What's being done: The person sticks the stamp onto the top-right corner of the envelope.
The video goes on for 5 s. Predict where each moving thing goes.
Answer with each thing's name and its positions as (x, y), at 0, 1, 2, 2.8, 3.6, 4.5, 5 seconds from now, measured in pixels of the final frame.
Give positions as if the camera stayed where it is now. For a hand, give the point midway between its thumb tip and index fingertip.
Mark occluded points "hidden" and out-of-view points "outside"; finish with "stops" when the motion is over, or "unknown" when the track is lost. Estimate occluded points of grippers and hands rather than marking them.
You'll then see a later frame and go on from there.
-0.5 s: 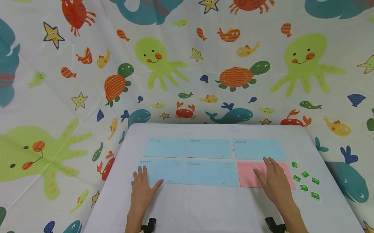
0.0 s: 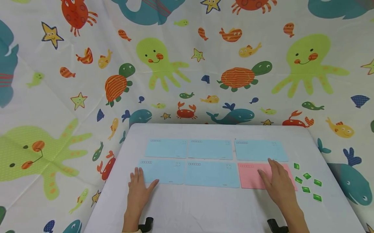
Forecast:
left hand: (144, 176) (138, 179) (139, 180) (136, 180) stops
right hand: (262, 167) (269, 168) (273, 167) (285, 165) (296, 167) (317, 168) (323, 171)

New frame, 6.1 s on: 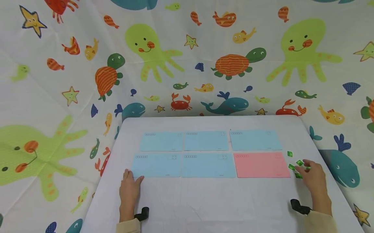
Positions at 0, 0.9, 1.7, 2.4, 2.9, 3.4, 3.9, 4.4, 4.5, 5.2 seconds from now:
green postage stamp: (292, 167) (291, 167) (291, 166) (294, 161) (294, 157) (296, 156) (290, 154) (278, 151) (274, 150) (252, 145)
right hand: (300, 164) (294, 169) (294, 169) (295, 160) (295, 157) (297, 156) (290, 154) (279, 151) (275, 150) (253, 144)

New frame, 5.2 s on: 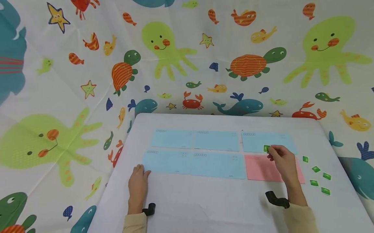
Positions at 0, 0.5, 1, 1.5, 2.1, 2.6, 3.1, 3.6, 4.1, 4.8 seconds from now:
green postage stamp: (267, 149) (247, 144) (229, 143) (220, 141) (214, 141) (207, 142) (199, 144) (194, 145) (189, 147) (182, 151)
right hand: (267, 148) (246, 143) (228, 141) (219, 139) (213, 139) (206, 141) (198, 142) (191, 144) (186, 146) (180, 149)

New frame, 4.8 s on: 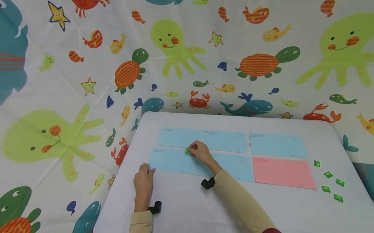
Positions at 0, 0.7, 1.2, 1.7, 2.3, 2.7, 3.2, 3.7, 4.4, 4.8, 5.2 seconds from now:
right hand: (186, 149) (184, 152) (183, 152) (183, 151) (184, 154) (184, 156) (183, 157) (186, 154) (192, 152) (197, 151) (204, 150)

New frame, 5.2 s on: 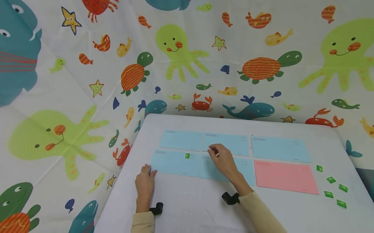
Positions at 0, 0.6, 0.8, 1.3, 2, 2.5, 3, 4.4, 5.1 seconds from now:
right hand: (205, 150) (216, 150) (221, 150) (233, 151) (250, 153) (266, 158) (284, 162) (324, 166) (345, 168)

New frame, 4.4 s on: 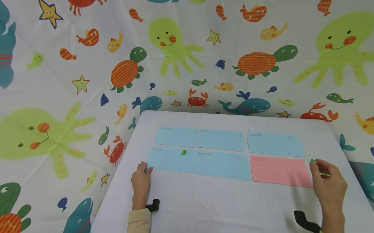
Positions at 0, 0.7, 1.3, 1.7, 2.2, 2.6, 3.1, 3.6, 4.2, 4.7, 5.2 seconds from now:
left hand: (144, 166) (144, 166) (144, 167) (144, 166) (144, 166) (145, 166) (144, 166) (146, 163) (163, 162) (177, 163) (189, 167)
right hand: (315, 161) (336, 163) (339, 172) (334, 178) (328, 184) (326, 186) stops

